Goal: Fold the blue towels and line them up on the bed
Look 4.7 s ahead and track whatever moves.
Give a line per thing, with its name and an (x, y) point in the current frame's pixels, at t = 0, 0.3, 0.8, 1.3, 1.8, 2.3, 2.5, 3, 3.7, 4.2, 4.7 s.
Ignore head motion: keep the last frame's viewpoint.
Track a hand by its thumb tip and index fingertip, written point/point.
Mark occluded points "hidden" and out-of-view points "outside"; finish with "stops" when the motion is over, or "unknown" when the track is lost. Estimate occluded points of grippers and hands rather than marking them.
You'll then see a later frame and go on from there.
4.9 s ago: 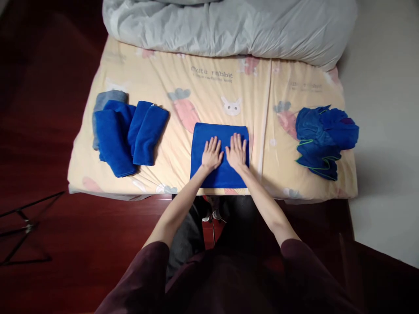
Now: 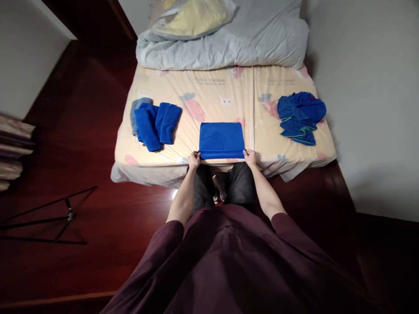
left hand: (200, 153)/(200, 154) (200, 154)/(199, 155) (200, 154)/(197, 155) (200, 154)/(197, 155) (201, 154)/(198, 154) (209, 161)/(210, 152) (206, 161)/(209, 151) (206, 156)/(211, 151) (204, 158)/(206, 154) (204, 151)/(203, 151) (201, 149)/(201, 152)
right hand: (243, 149)/(246, 156) (243, 150)/(245, 155) (243, 151)/(244, 154) (243, 151)/(243, 153) (243, 151)/(244, 151) (234, 158)/(232, 152) (236, 158)/(233, 151) (236, 154)/(231, 151) (241, 157)/(235, 152) (240, 149)/(242, 150) (242, 147)/(246, 153)

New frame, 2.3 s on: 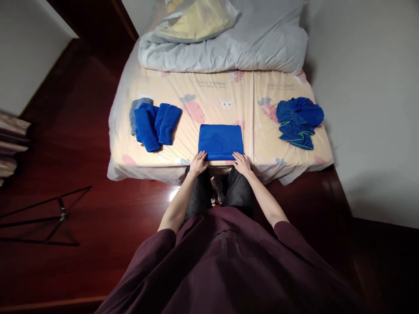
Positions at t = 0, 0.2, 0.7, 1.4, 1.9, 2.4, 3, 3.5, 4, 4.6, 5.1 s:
left hand: (208, 163)/(209, 153) (205, 162)/(208, 153) (205, 157)/(210, 153) (202, 160)/(205, 155) (202, 152)/(202, 152) (200, 151)/(200, 153) (199, 152)/(200, 155) (200, 152)/(199, 155) (200, 153)/(199, 154) (205, 160)/(207, 150) (205, 157)/(209, 152)
right hand: (233, 161)/(231, 154) (235, 160)/(232, 153) (235, 156)/(230, 153) (239, 159)/(234, 154) (239, 152)/(240, 153) (241, 150)/(245, 155) (240, 149)/(244, 155) (240, 149)/(244, 156) (239, 150)/(242, 154) (236, 158)/(233, 150) (238, 155)/(233, 152)

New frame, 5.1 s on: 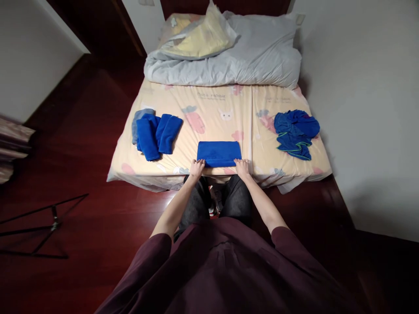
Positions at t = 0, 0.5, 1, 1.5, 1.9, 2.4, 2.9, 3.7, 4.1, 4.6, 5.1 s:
plain blue towel: (219, 154) (219, 156) (219, 159) (219, 159) (219, 159) (219, 159) (219, 159) (219, 158) (219, 157) (220, 163) (219, 163)
left hand: (204, 166)/(208, 161) (201, 167)/(202, 163) (199, 163)/(198, 165) (198, 162)/(198, 165) (198, 161)/(198, 164) (199, 161)/(198, 165) (199, 162)/(198, 164) (206, 169)/(207, 160) (203, 164)/(208, 157) (200, 169)/(203, 163) (198, 162)/(197, 163)

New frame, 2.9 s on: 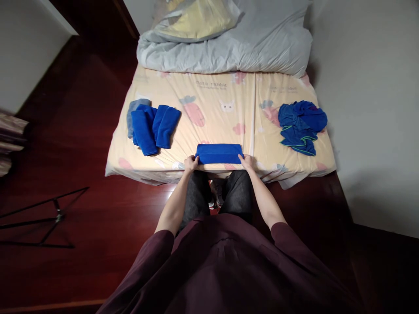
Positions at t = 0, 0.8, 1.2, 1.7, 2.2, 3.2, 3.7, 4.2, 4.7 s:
left hand: (198, 156)/(197, 159) (206, 164)/(207, 154) (203, 159)/(208, 152) (200, 164)/(202, 158) (198, 157)/(197, 158) unknown
right hand: (237, 154)/(241, 160) (237, 164)/(234, 156) (239, 158)/(234, 153) (238, 160)/(239, 159) (238, 157)/(242, 160) (237, 156)/(240, 157) (240, 156)/(240, 150) (233, 160)/(232, 152) (232, 163)/(232, 155)

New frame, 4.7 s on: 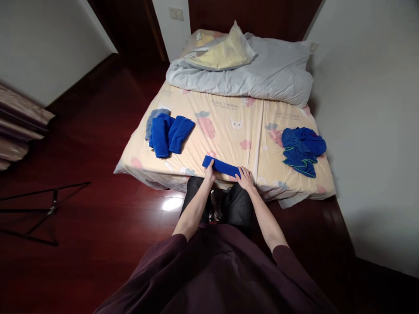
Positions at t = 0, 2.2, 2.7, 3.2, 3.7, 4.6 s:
plain blue towel: (222, 167) (173, 136) (175, 135) (172, 137) stops
left hand: (213, 157)/(213, 160) (172, 141)/(166, 129) (171, 141)/(165, 130) (173, 144)/(157, 126) (177, 160)/(183, 153) (200, 203)/(206, 194)

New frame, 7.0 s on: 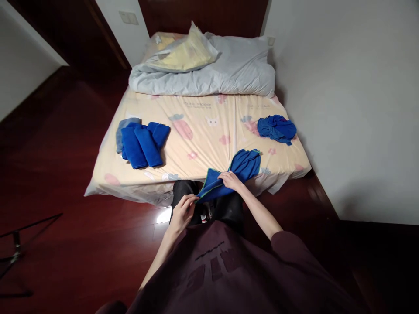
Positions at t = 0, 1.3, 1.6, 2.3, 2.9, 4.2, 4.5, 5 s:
blue towel with green trim: (232, 173) (186, 189) (177, 186) (179, 196) (171, 194) (191, 174) (204, 173) (223, 135)
left hand: (193, 201)/(199, 199) (117, 181)/(117, 182) (89, 179)/(90, 178) (74, 185)/(75, 187) (82, 191)/(78, 196) (99, 168)/(96, 171) (103, 152)/(100, 155) (148, 87)/(145, 96)
right hand: (224, 180)/(217, 180) (238, 175)/(238, 176) (243, 178)/(243, 178) (218, 230)/(222, 222) (243, 196)/(247, 203) (279, 162)/(278, 163) (288, 159)/(290, 158) (283, 108)/(281, 107)

